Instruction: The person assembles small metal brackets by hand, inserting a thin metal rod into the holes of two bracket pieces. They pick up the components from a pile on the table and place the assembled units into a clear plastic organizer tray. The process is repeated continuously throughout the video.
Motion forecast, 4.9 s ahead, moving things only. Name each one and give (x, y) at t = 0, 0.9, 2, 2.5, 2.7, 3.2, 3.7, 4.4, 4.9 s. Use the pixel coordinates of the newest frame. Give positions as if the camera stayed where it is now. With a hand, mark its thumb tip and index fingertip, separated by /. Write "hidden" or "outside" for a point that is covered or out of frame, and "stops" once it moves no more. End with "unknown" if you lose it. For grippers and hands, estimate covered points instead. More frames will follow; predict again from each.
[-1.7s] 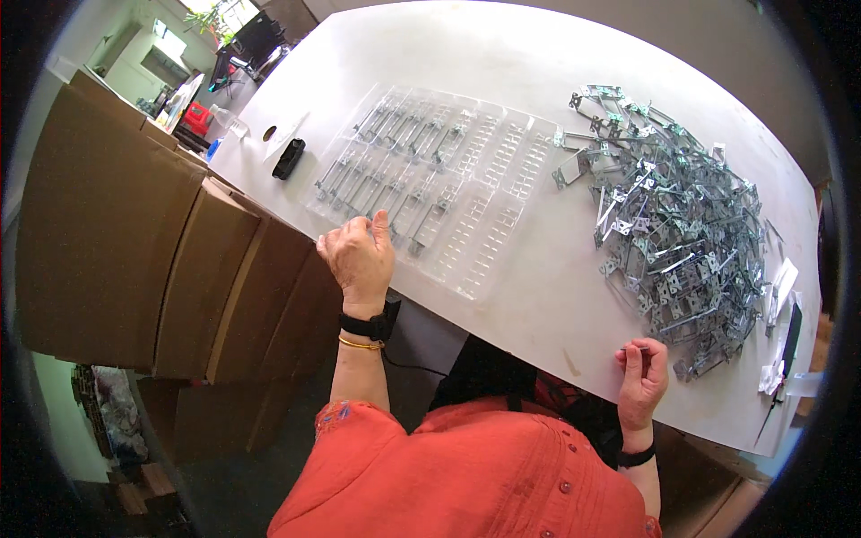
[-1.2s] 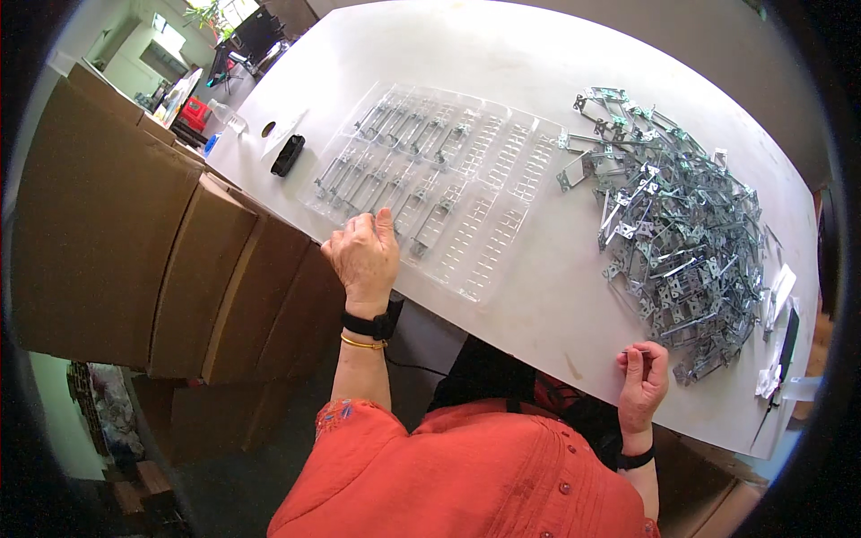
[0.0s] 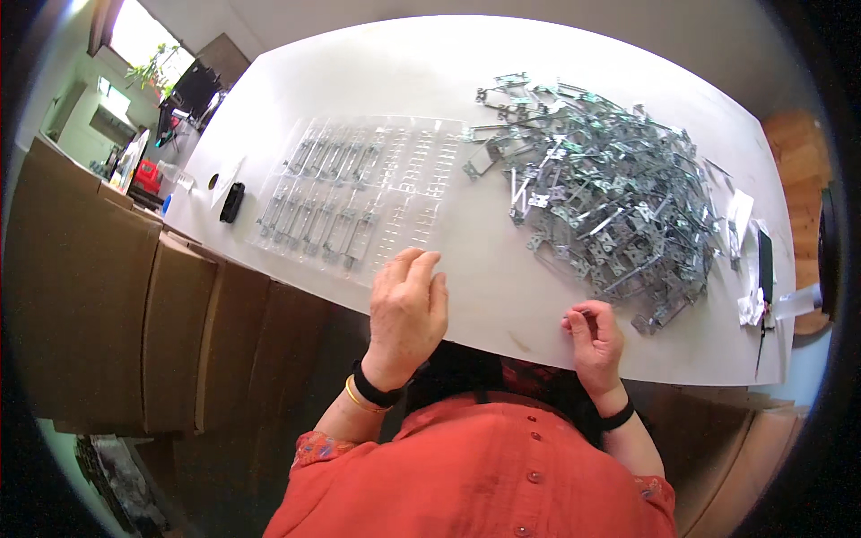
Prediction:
metal bracket with two rods: (483, 157) (480, 155) (512, 166) (544, 242) (521, 282) (533, 291) (539, 286) (530, 297) (524, 289)
left hand: (437, 276)/(433, 254) (467, 172)/(461, 153) (521, 201)/(524, 188) (539, 262)/(529, 257) (519, 298)/(508, 291) (520, 282)/(506, 257) (529, 278)/(524, 247) (513, 278)/(508, 274) (499, 286)/(496, 290)
right hand: (572, 315)/(575, 310) (555, 315)/(559, 310) (558, 311)/(561, 306) (561, 309)/(563, 305) (561, 306)/(565, 302) (561, 297)/(564, 293) (560, 298)/(563, 293) (558, 300)/(562, 296) (565, 312)/(568, 307)

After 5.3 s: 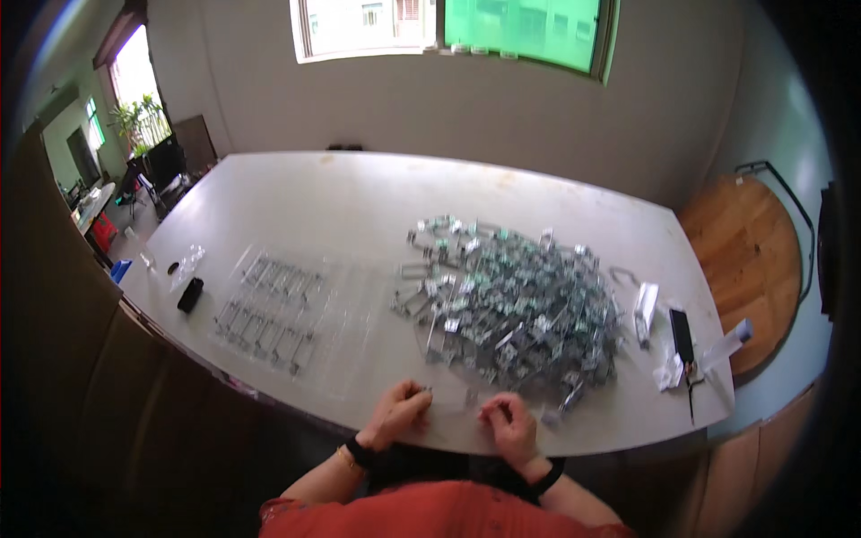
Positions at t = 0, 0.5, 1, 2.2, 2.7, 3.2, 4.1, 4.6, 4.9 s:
thin metal pin tool: hidden (500, 402) (495, 407) (493, 409) (492, 408) (495, 415) (490, 421) stops

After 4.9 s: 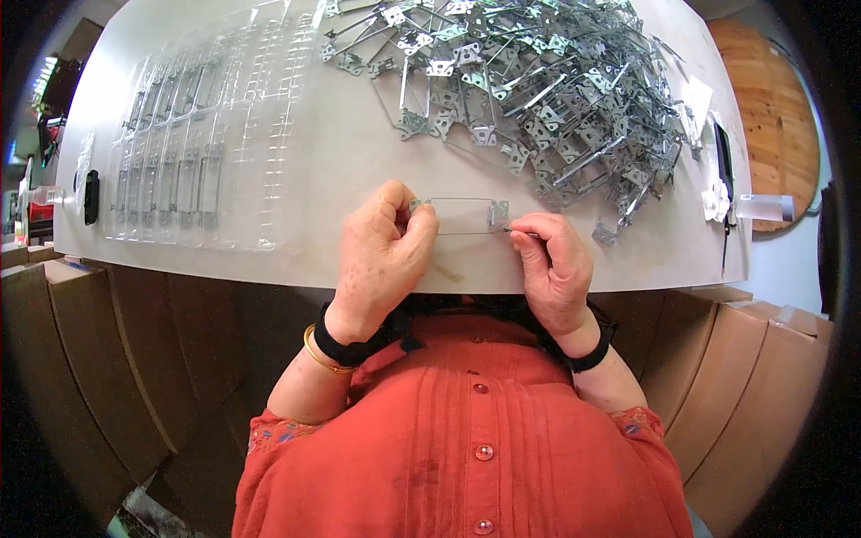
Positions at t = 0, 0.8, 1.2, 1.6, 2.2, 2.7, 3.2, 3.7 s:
metal bracket with two rods: (461, 215) (467, 229) (454, 223) (453, 227) (456, 234) (453, 230) (461, 234) (478, 244)
thin metal pin tool: (519, 231) (525, 227) hidden hidden hidden (509, 231) (529, 220) (526, 213)
left hand: (424, 211)/(413, 227) (428, 214)/(417, 228) (431, 204)/(417, 196) (440, 210)/(424, 193) (439, 213)/(441, 204) (461, 238)/(446, 204) (452, 247)/(458, 207) (465, 260)/(479, 221)
right hand: (512, 235)/(520, 226) (516, 231)/(522, 222) (498, 244)/(507, 236) (485, 261)/(495, 253) (500, 244)/(503, 228) (503, 239)/(504, 220) (521, 228)/(524, 209) (515, 219)/(520, 204)

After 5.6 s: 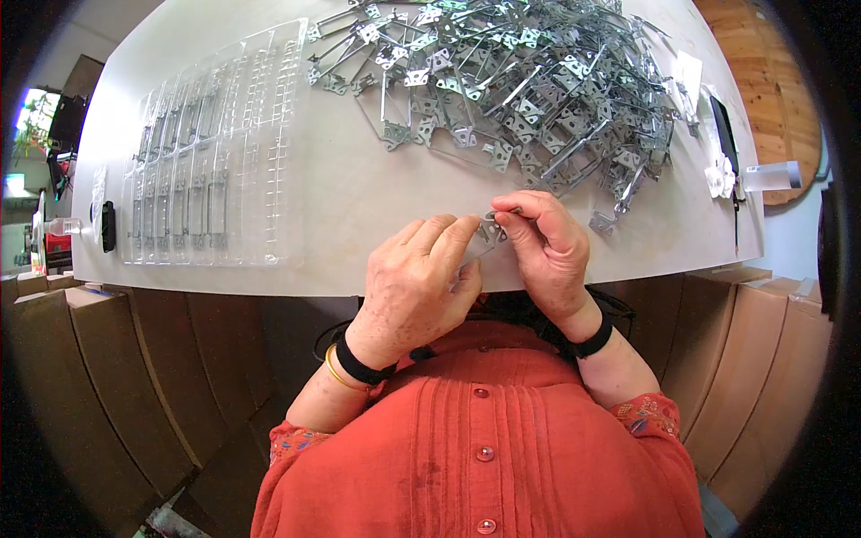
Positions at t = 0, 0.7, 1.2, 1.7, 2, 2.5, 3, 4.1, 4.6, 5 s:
metal bracket with two rods: (475, 247) (468, 244) (465, 242) (464, 242) (464, 242) (464, 243) (464, 244) (483, 230) (425, 234) (405, 246)
thin metal pin tool: (509, 211) (518, 219) (514, 219) (511, 219) (510, 220) (511, 223) (510, 225) (533, 214) (527, 219) (524, 220)
left hand: (465, 260)/(473, 220) (461, 257)/(464, 218) (460, 255)/(462, 217) (459, 257)/(462, 217) (459, 256)/(463, 216) (459, 257)/(462, 217) (459, 257)/(463, 218) (479, 246)/(474, 207) (442, 251)/(407, 209) (401, 265)/(375, 234)
right hand: (497, 216)/(502, 203) (507, 220)/(510, 209) (500, 223)/(505, 212) (499, 225)/(500, 213) (497, 226)/(499, 214) (492, 229)/(501, 218) (492, 229)/(501, 220) (526, 216)/(530, 208) (516, 217)/(523, 214) (513, 218)/(520, 212)

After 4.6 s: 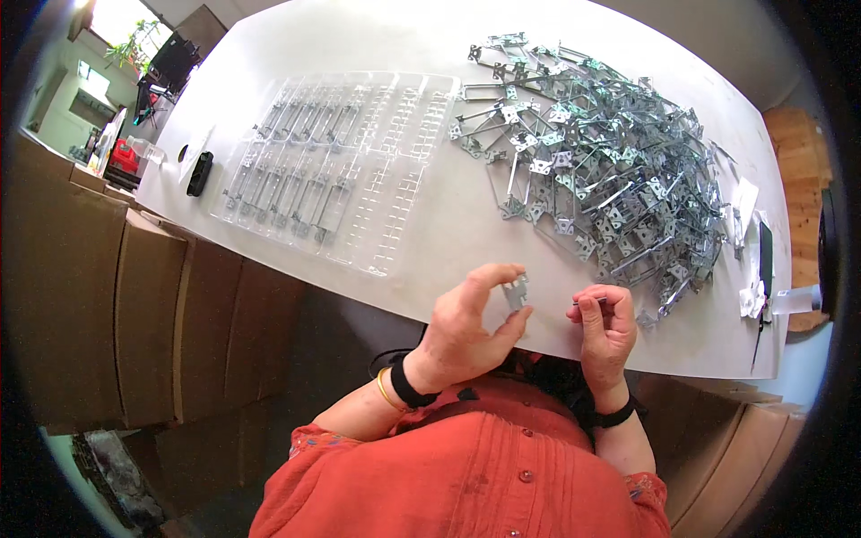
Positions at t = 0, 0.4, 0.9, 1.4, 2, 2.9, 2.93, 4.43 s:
metal bracket with two rods: (515, 292) (490, 298) (497, 288) (496, 289) (439, 208) (354, 114) (354, 114) (363, 126)
left hand: (521, 310)/(511, 268) (480, 313)/(470, 281) (473, 288)/(469, 269) (451, 296)/(474, 279) (409, 229)/(413, 221) (345, 129)/(350, 129) (345, 129)/(350, 129) (329, 143)/(333, 136)

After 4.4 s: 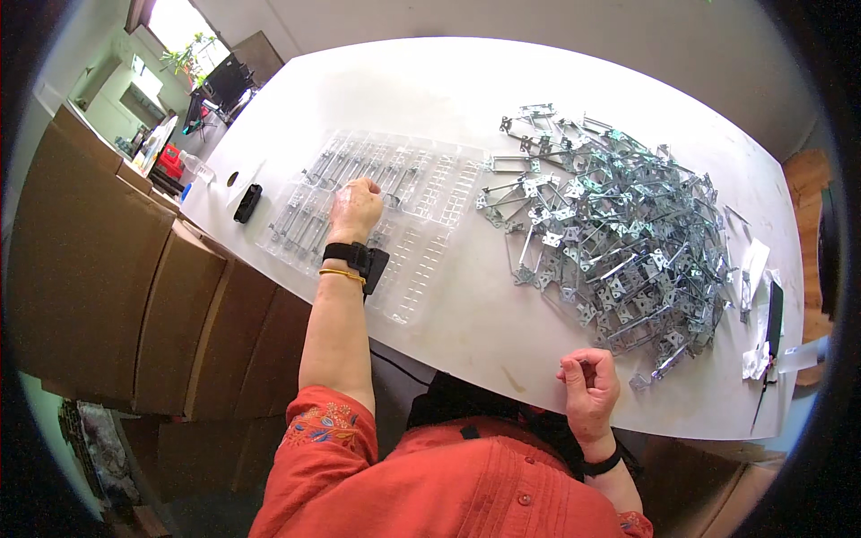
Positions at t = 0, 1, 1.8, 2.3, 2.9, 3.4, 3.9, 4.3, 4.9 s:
metal bracket with two rods: (503, 194) (503, 194) (503, 194) (503, 194) (507, 189) (513, 189) (518, 247) (523, 322) (520, 339)
left hand: (368, 197)/(372, 190) (378, 198)/(378, 183) (387, 199)/(390, 193) (516, 255)/(502, 253) (498, 210)/(501, 200) (501, 211)/(507, 207) (526, 250)/(517, 259) (508, 316)/(514, 324) (507, 338)/(500, 323)

